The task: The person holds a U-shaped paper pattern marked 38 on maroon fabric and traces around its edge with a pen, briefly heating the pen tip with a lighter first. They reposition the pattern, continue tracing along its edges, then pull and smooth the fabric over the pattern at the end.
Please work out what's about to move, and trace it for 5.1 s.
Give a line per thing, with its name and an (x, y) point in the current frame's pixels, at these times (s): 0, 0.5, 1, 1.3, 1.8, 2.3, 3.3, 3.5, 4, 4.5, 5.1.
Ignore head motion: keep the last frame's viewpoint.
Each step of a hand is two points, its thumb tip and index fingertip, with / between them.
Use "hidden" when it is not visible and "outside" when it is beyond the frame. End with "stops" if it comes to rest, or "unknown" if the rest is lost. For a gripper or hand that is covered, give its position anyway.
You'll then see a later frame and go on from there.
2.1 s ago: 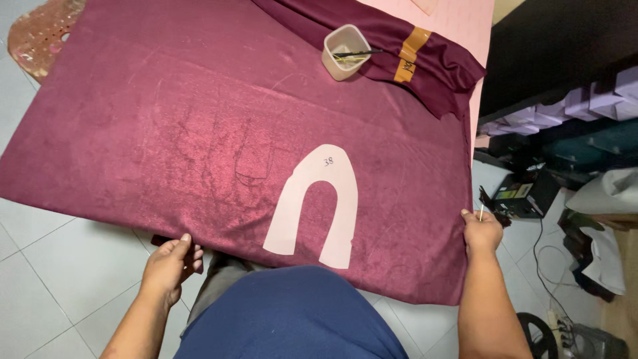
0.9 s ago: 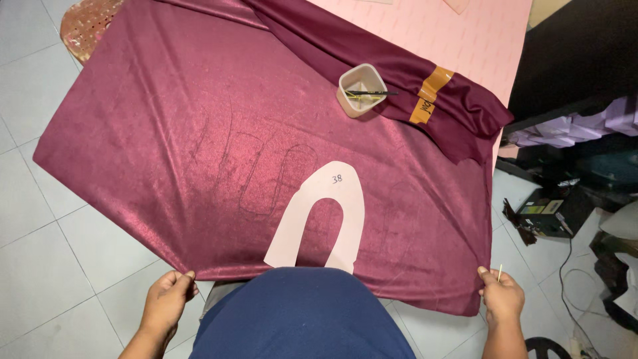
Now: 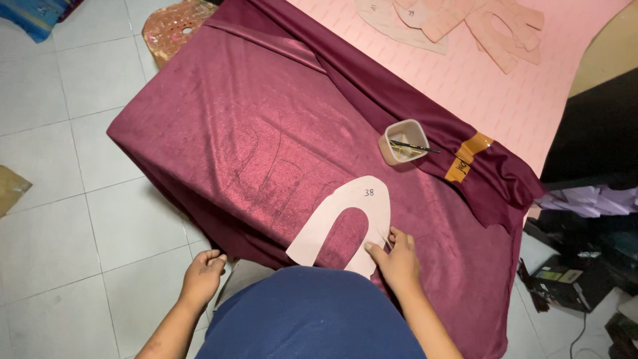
maroon fabric: (319, 175) (326, 156) (324, 149) (324, 143) (317, 141) (305, 143) (298, 135) (297, 137) (309, 133) (314, 125) (318, 129)
thin pen refill: (386, 241) (382, 232) (348, 207) (280, 161) (256, 133) (258, 54) (324, 29) (324, 20) (403, 22) (269, 140) (290, 148)
left hand: (226, 253)/(222, 250) (214, 228)/(204, 214) (225, 187)/(220, 153) (209, 200)/(213, 164) (170, 174)/(172, 186) (188, 191)/(189, 202) (185, 191)/(185, 202) (184, 192)/(180, 204) (220, 204)/(210, 217) (226, 203)/(218, 217) (138, 143)/(120, 134)
right hand: (370, 246)/(395, 229) (366, 238)/(394, 222) (332, 215)/(349, 202) (270, 172)/(281, 152) (245, 144)/(261, 122) (252, 64)/(256, 41) (316, 30)/(326, 10) (318, 29)/(323, 26) (383, 31)/(390, 30) (267, 143)/(274, 124) (279, 161)/(294, 137)

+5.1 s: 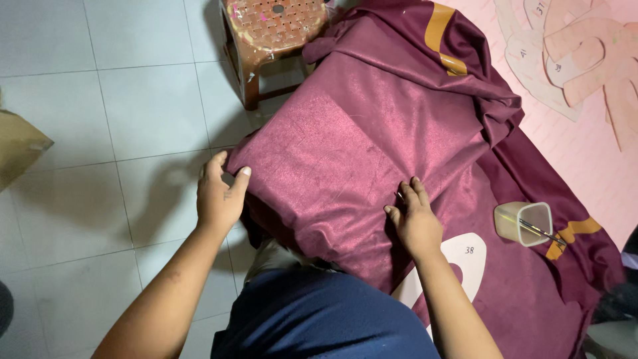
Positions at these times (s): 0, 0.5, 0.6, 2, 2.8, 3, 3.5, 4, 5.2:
maroon fabric: (414, 165) (412, 165) (411, 170) (406, 174) (408, 170) (410, 168) (416, 179) (417, 183) (427, 189)
thin pen refill: (401, 196) (399, 209) (400, 205) (394, 210) (397, 212) (395, 215) (403, 220) (401, 223) (433, 262)
left hand: (247, 170)/(225, 154) (242, 154)/(238, 154) (241, 149)/(238, 149) (236, 144)/(235, 148) (230, 148)/(224, 157) (229, 152)/(221, 161) (317, 186)/(320, 172) (334, 197)/(340, 173) (264, 120)/(258, 120)
right hand: (387, 208)/(404, 184) (381, 216)/(405, 193) (383, 211)/(408, 187) (376, 211)/(401, 206) (380, 215)/(398, 207) (378, 219)/(396, 211) (383, 221)/(392, 216) (380, 223)/(388, 215) (414, 257)/(431, 255)

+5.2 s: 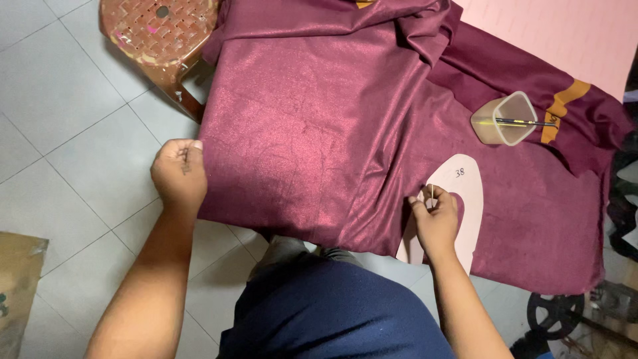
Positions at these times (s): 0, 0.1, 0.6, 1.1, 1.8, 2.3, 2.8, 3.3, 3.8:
maroon fabric: (394, 130) (398, 132) (401, 132) (394, 136) (401, 135) (403, 137) (398, 139) (402, 140) (400, 147)
thin pen refill: (432, 194) (428, 197) (417, 197) (416, 202) (413, 202) (421, 209) (409, 205) (405, 183) (398, 202)
left hand: (199, 141)/(196, 143) (198, 139)/(195, 145) (199, 132)/(192, 143) (147, 116)/(145, 128) (289, 181)/(285, 152) (266, 155)/(260, 123) (188, 142)/(178, 140) (177, 108)/(174, 120) (258, 169)/(251, 152)
right hand: (412, 198)/(428, 188) (407, 204)/(429, 192) (398, 208)/(418, 194) (397, 213)/(416, 196) (394, 213)/(414, 196) (401, 216)/(420, 201) (395, 212)/(408, 201) (387, 195)/(403, 177) (379, 223)/(397, 193)

